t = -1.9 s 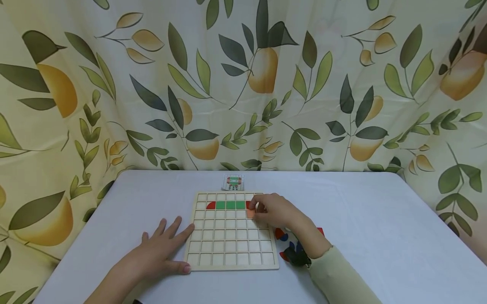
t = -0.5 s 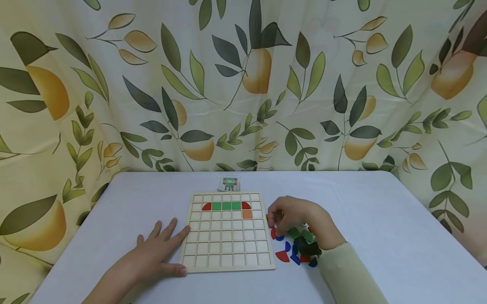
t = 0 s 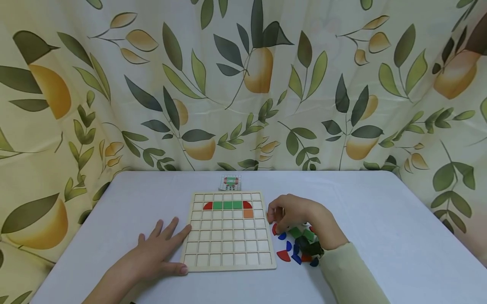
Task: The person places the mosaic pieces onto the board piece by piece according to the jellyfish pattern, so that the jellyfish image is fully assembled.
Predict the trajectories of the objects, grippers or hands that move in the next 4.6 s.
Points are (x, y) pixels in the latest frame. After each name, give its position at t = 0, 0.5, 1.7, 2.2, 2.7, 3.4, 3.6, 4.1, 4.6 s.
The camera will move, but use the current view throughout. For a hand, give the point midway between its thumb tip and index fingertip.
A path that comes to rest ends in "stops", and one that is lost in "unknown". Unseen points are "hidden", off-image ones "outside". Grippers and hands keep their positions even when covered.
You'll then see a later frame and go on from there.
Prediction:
red quarter-circle tile: (275, 230) (273, 226) (249, 220) stops
green square tile: (295, 232) (295, 232) (295, 232) (295, 232) (295, 232) (295, 232) (295, 233) (290, 226) (289, 219)
right hand: (282, 227) (283, 225) (258, 217) (259, 221) (258, 224) (289, 224) (298, 228) (296, 225) (298, 218)

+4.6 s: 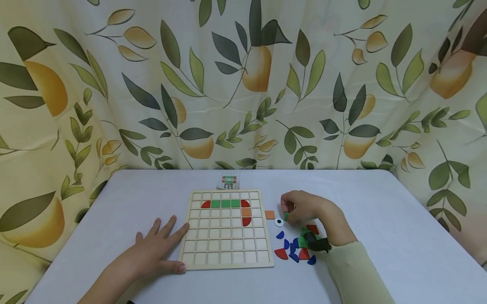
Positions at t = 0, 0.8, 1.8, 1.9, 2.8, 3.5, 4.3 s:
green square tile: (287, 217) (265, 208) (241, 216) (238, 217) (234, 222) stops
right hand: (296, 216) (271, 207) (250, 214) (248, 216) (247, 220) (284, 202) (309, 231)

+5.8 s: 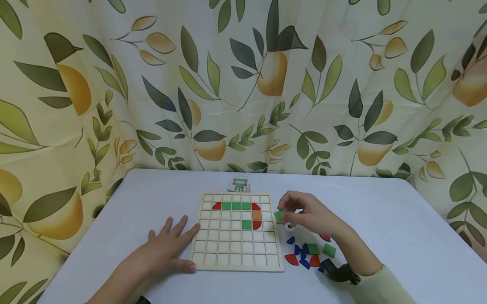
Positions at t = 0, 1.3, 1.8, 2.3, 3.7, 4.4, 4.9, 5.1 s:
green square tile: (279, 217) (235, 223) stops
green square tile: (313, 248) (313, 248) (313, 248) hidden (311, 247) (275, 221) (235, 217) (226, 221)
right hand: (288, 213) (246, 219) (247, 223) (254, 217) (316, 246) (283, 220) (244, 215) (236, 218)

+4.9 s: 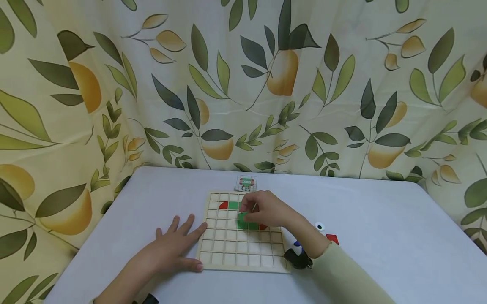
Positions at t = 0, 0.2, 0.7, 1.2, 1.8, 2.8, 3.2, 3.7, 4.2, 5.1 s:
green square tile: (242, 218) (233, 221) stops
red quarter-circle tile: (333, 239) (333, 239) (333, 239) (333, 239) (333, 239) (311, 219) (279, 214) hidden hidden (222, 223)
right hand: (251, 216) (243, 219) (240, 222) (272, 215) (333, 220) (316, 217) (282, 214) (242, 217) (230, 221) (234, 214)

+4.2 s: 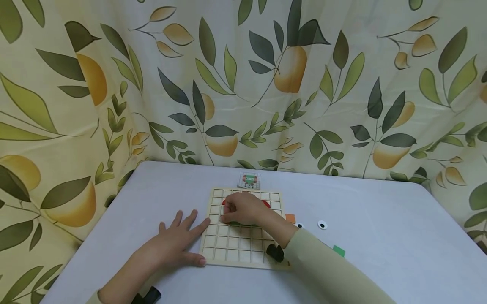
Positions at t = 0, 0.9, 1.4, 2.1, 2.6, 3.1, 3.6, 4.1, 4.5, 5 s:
orange square tile: (290, 218) (290, 218) (290, 218) (291, 219) (291, 219) (291, 223) (291, 226) (287, 222) (274, 221) (241, 211)
right hand: (233, 217) (238, 210) (295, 199) (300, 214) (297, 219) (296, 223) (298, 225) (293, 219) (280, 217) (250, 209)

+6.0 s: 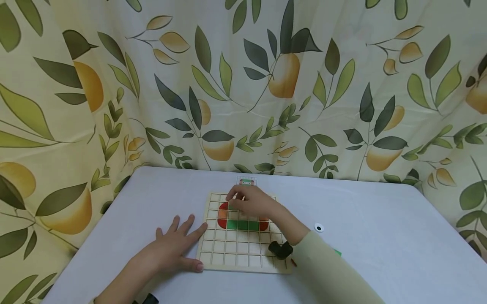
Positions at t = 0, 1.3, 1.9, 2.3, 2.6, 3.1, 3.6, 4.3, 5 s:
round white eye piece: hidden (299, 235) (285, 219) (273, 215) (255, 211) (234, 213) stops
right hand: (239, 201) (306, 236) (290, 217) (280, 214) (261, 209) (242, 209) (242, 211) (300, 201) (324, 226)

